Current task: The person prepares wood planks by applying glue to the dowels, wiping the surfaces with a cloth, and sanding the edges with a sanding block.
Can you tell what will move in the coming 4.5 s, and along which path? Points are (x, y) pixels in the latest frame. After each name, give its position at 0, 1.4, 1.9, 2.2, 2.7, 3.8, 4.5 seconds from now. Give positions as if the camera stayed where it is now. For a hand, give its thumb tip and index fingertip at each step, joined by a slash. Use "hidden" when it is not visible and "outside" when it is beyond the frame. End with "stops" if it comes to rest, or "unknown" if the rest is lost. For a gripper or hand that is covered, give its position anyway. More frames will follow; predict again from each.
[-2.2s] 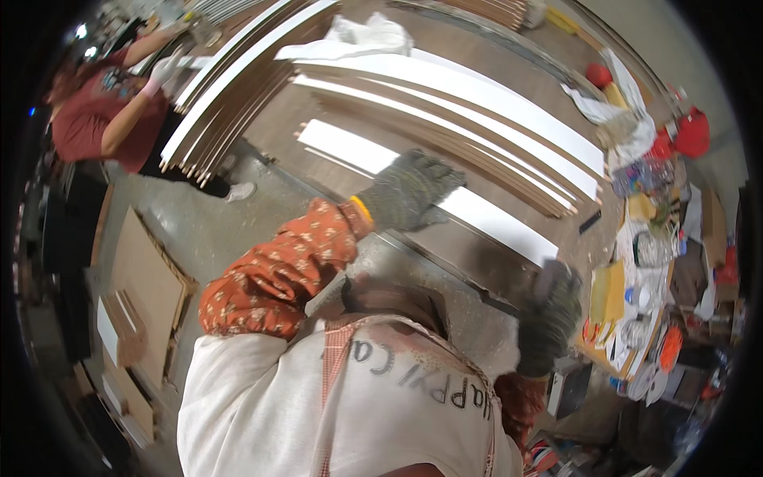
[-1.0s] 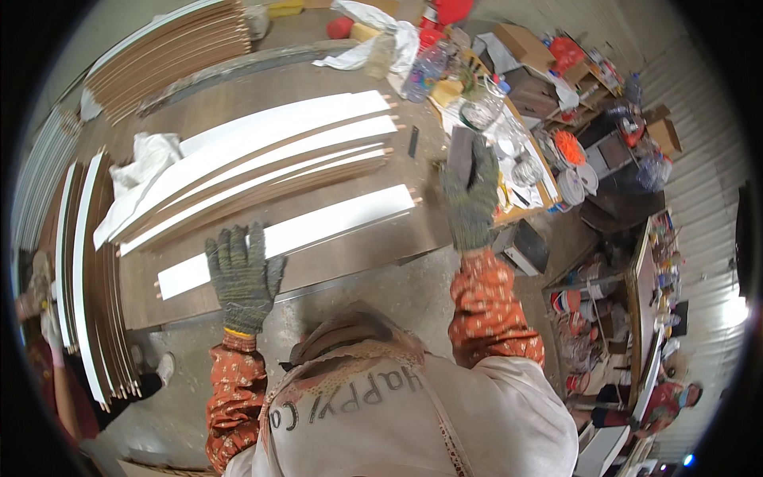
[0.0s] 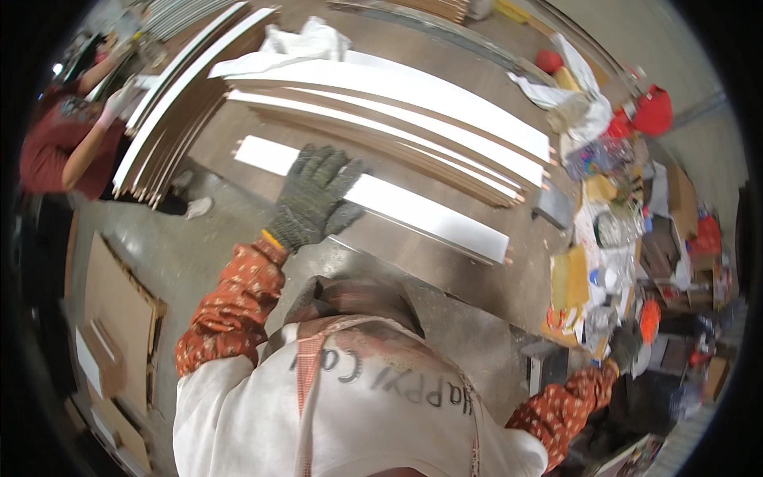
left hand: (361, 211)/(359, 163) (372, 229)/(390, 210) (382, 239)/(402, 222) (394, 237)/(402, 210) (395, 246)/(402, 219) (390, 231)/(396, 213) (389, 227)/(394, 207)
right hand: (627, 319)/(625, 322) (302, 194)/(281, 163) (289, 205)/(279, 159) (284, 201)/(277, 156) (292, 199)/(280, 178) (297, 179)/(291, 160) (283, 168)/(280, 155)

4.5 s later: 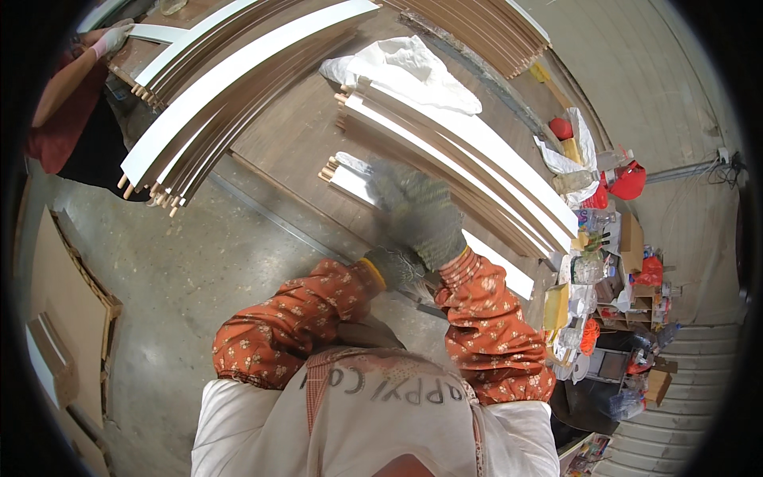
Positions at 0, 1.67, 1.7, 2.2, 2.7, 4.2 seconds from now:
small metal scraper: (354, 165) (570, 323) (577, 326) hidden hidden hidden
flat yellow sponge: (556, 306) (556, 306) (556, 306) (556, 306) (554, 297) (569, 287)
white plank with dowels: (480, 250) (480, 250) (480, 250) (480, 250) (480, 250) (445, 243)
left hand: (426, 251)/(428, 232) (421, 238)/(435, 203) (418, 236)/(433, 201) (415, 238)/(431, 201) (406, 240)/(434, 203) (343, 288)/(343, 268)
right hand: (381, 192)/(375, 175) (560, 331)/(566, 326) (567, 338)/(571, 333) (579, 345)/(582, 350) (543, 309)/(568, 293) (550, 291)/(583, 292)

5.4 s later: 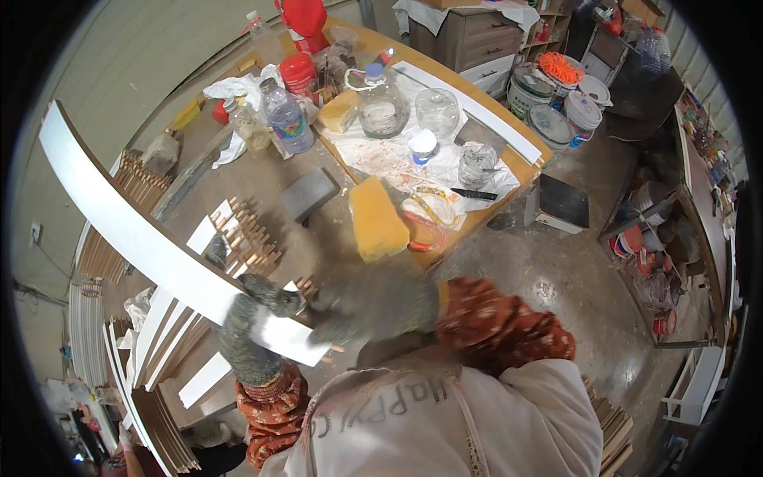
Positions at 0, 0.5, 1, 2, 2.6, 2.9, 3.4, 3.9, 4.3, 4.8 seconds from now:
small metal scraper: hidden hidden hidden (276, 339) (272, 341) (258, 335) (267, 348) (277, 362) (318, 303) (364, 244)
white plank with dowels: (155, 253) (172, 235) (150, 306) (183, 296) (192, 283) (187, 291) (184, 291) (198, 284) (174, 264) (190, 247)
left hand: (245, 308)/(248, 279) (200, 255)/(196, 234) (181, 347)/(173, 323) (221, 324)/(203, 296) (217, 314)/(217, 291) (215, 317)/(206, 297) (206, 320)/(203, 295) (220, 319)/(219, 294) (227, 329)/(225, 309) (259, 363)/(249, 334)
right hand: (331, 332)/(312, 313) (490, 172)/(471, 153) (506, 146)/(506, 120) (306, 348)/(288, 333) (297, 332)/(275, 334) (283, 331)/(265, 327) (287, 340)/(257, 332) (294, 360)/(268, 346) (339, 305)/(322, 299) (383, 252)/(369, 244)

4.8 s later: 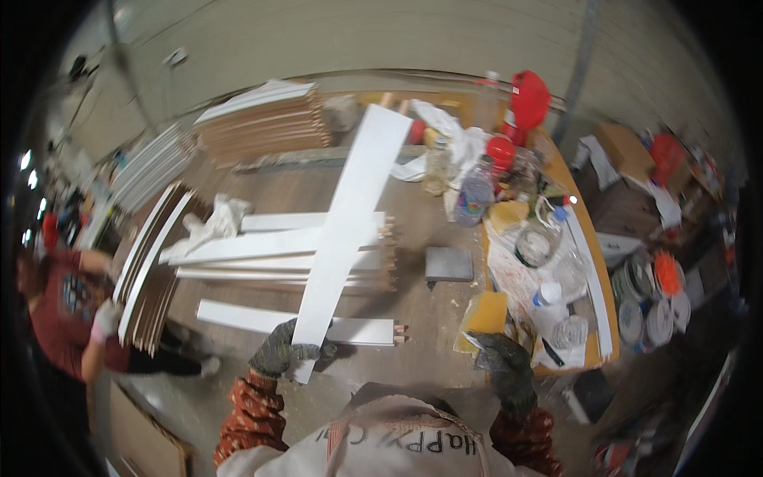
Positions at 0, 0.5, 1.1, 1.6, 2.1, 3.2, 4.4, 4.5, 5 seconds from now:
small metal scraper: (473, 340) (440, 341) (398, 342) (459, 352) (504, 365) (465, 266) (407, 350) (390, 363) (356, 361)
white plank with dowels: (346, 227) (160, 259) (167, 240) (151, 257) stops
white plank with dowels: (274, 322) (274, 322) (274, 322) (274, 322) (322, 330) (283, 333) (297, 286) (295, 285) (284, 301)
left hand: (321, 353)/(328, 324) (181, 327)/(167, 307) (141, 300)/(145, 280) (272, 338)/(277, 306) (288, 346)/(293, 310) (255, 367)/(266, 337) (322, 328)/(329, 311) (322, 335)/(324, 317) (310, 345)/(320, 322)
right hand: (481, 356)/(477, 343) (490, 327)/(488, 321) (393, 352)/(390, 342) (454, 367)/(451, 354) (509, 375)/(496, 366) (452, 284)/(457, 264) (394, 392)/(393, 367) (396, 390)/(384, 368) (393, 381)/(363, 369)

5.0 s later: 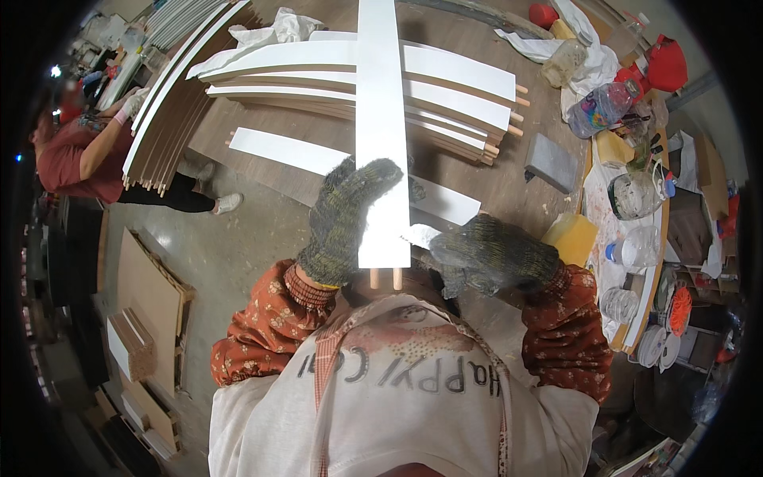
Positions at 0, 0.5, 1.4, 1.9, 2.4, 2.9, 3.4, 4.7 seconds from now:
small metal scraper: (421, 235) (427, 233) (424, 238) (419, 238) (464, 219) (454, 228) (442, 238) (501, 180)
white plank with dowels: (380, 119) (374, 114) (375, 107) (378, 106) (409, 96) (420, 78) (382, 116) (374, 57)
left hand: (369, 198)/(396, 170) (375, 187)/(379, 167) (353, 196)/(385, 169) (394, 235)/(385, 173) (443, 191)/(448, 160) (431, 140)/(426, 133) (365, 189)/(376, 168) (332, 190)/(315, 133)
right hand: (458, 273)/(427, 248) (465, 277)/(433, 253) (434, 253)/(452, 223) (425, 248)/(448, 211) (395, 223)/(411, 197) (397, 199)/(396, 175) (467, 263)/(445, 230) (502, 199)/(504, 189)

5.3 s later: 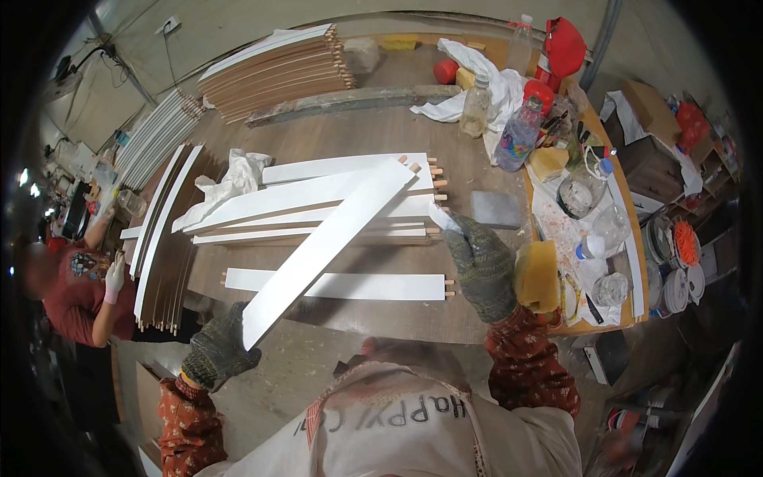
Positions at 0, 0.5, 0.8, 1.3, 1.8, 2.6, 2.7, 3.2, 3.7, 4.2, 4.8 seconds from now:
small metal scraper: (441, 217) (405, 213) (408, 210) (407, 214) (410, 206) (419, 200) (419, 201) (413, 201) (416, 209) (429, 209) (424, 200)
left hand: (257, 352)/(245, 304) (240, 349)/(231, 306) (236, 352)/(228, 308) (235, 351)/(227, 310) (238, 350)/(230, 307) (236, 345)/(229, 304) (236, 345)/(228, 304) (232, 342)/(225, 303) (233, 344)/(223, 305) (234, 341)/(223, 303) (232, 335)/(224, 300)
right hand: (449, 234)/(452, 214) (413, 236)/(415, 210) (416, 232)/(419, 205) (415, 237)/(418, 214) (420, 239)/(419, 216) (441, 233)/(433, 208) (442, 232)/(433, 209) (423, 223)/(430, 197) (424, 229)/(431, 205) (435, 231)/(435, 204) (445, 220)/(437, 188)

